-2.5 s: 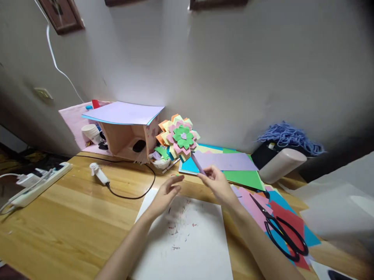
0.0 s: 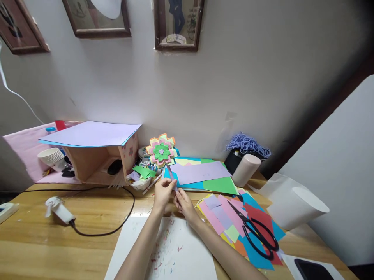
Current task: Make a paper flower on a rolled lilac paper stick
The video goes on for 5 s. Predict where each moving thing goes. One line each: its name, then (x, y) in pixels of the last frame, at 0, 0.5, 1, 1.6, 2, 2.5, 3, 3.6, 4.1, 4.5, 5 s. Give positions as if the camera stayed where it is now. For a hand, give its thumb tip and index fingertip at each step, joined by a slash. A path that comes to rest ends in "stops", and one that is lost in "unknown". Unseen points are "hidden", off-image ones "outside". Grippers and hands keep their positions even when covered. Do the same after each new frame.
layered paper flower on lilac stick: (164, 155) (172, 151) (180, 149) (175, 148) (169, 149) (162, 151) (164, 151) (166, 152) (162, 153) (163, 153) (165, 153)
left hand: (178, 180)/(175, 186) (177, 180)/(179, 181) (182, 183)/(183, 182) (182, 182)/(184, 181) (183, 182)/(184, 183) (176, 176)/(181, 185) (173, 176)/(177, 183) (160, 171)/(165, 171) (162, 173)/(167, 173) (158, 171)/(163, 170) (137, 174)/(137, 172)
right hand: (177, 192)/(176, 197) (182, 188)/(179, 195) (186, 185)/(181, 193) (183, 187)/(178, 195) (180, 189)/(176, 189) (177, 192)/(174, 195) (178, 191)/(174, 196) stops

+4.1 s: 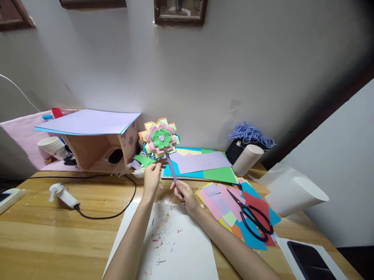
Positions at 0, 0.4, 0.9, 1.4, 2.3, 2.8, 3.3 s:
layered paper flower on lilac stick: (162, 142) (163, 142) (164, 142) (169, 143) (173, 145) (165, 147) (175, 156)
left hand: (162, 162)/(167, 162) (158, 160)/(163, 160) (137, 163)/(137, 161) (123, 159)/(128, 158) (137, 163)/(136, 169) (138, 163)/(140, 160) (141, 165)/(145, 158)

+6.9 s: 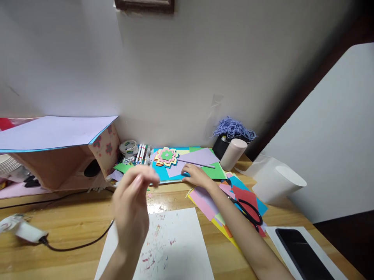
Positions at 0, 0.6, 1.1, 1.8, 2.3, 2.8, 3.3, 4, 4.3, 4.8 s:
left hand: (143, 173)/(152, 170) (164, 178)/(164, 183) (164, 179)/(164, 186) (169, 183)/(169, 186) (164, 182)/(166, 186) (159, 177)/(159, 181) (158, 182)/(158, 188) (167, 181)/(168, 176) (165, 180)/(166, 178) (167, 182)/(169, 179)
right hand: (183, 180)/(182, 176) (185, 171)/(182, 174) (184, 172)/(184, 174) (185, 170)/(185, 172) (185, 169)/(184, 171) (182, 177)/(179, 178) (182, 172)/(181, 174) stops

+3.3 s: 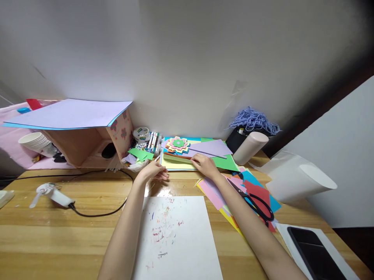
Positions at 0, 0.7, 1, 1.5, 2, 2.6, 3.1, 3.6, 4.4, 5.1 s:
pale yellow paper sheet: (180, 165) (180, 165) (180, 165) (188, 167) (194, 167) (201, 168) (199, 168) (197, 177) outside outside
left hand: (168, 168)/(168, 173) (177, 168)/(178, 163) (175, 167)/(177, 165) (177, 169)/(179, 166) unknown
right hand: (193, 161)/(191, 163) (194, 158)/(192, 159) (194, 159)/(192, 159) (195, 160)/(191, 159) (199, 159)/(193, 154) (204, 161)/(192, 156) (200, 161)/(190, 160) (198, 156)/(191, 158) outside/(217, 249) (239, 265)/(226, 264)

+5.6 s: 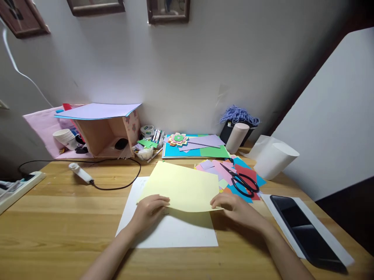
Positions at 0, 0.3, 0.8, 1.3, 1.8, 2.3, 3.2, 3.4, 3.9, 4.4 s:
pale yellow paper sheet: (181, 187) (181, 184) (173, 184) (175, 184) (176, 182) (176, 182) (177, 181) (179, 180) (182, 165) (170, 161)
left hand: (165, 206)/(169, 206) (160, 206)/(165, 197) (161, 197)/(157, 206) (165, 188)/(162, 186) (165, 186)/(163, 185) (165, 187)/(163, 187) (161, 193)/(176, 185) (171, 185)/(179, 183) (197, 148)/(192, 152) (180, 144)/(177, 151)
right hand: (225, 210)/(215, 211) (213, 203)/(210, 206) (200, 191)/(199, 184) (205, 192)/(205, 189) (206, 189)/(204, 188) (206, 190)/(204, 188) (212, 192)/(219, 195) (210, 186)/(216, 188) (210, 142)/(210, 135) (198, 137)/(195, 137)

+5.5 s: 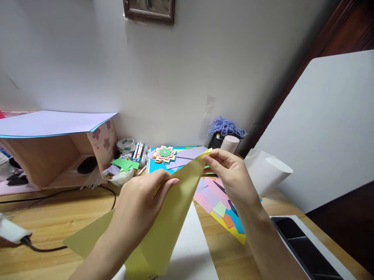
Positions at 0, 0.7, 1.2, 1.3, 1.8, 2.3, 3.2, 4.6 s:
pale yellow paper sheet: (161, 223) (162, 218) (162, 219) (162, 219) (162, 220) (161, 220) (161, 224) (153, 224)
left hand: (174, 180)/(167, 189) (173, 178)/(168, 188) (173, 179)/(169, 187) (173, 179)/(169, 187) (174, 179)/(169, 189) (173, 178)/(168, 188) (173, 180)/(168, 193) (167, 171)/(161, 184)
right hand: (205, 157)/(202, 158) (211, 154)/(206, 154) (215, 152)/(209, 154) (213, 153)/(208, 154) (207, 157)/(207, 158) (209, 155)/(207, 157) (205, 159)/(205, 162) (186, 167)/(180, 169)

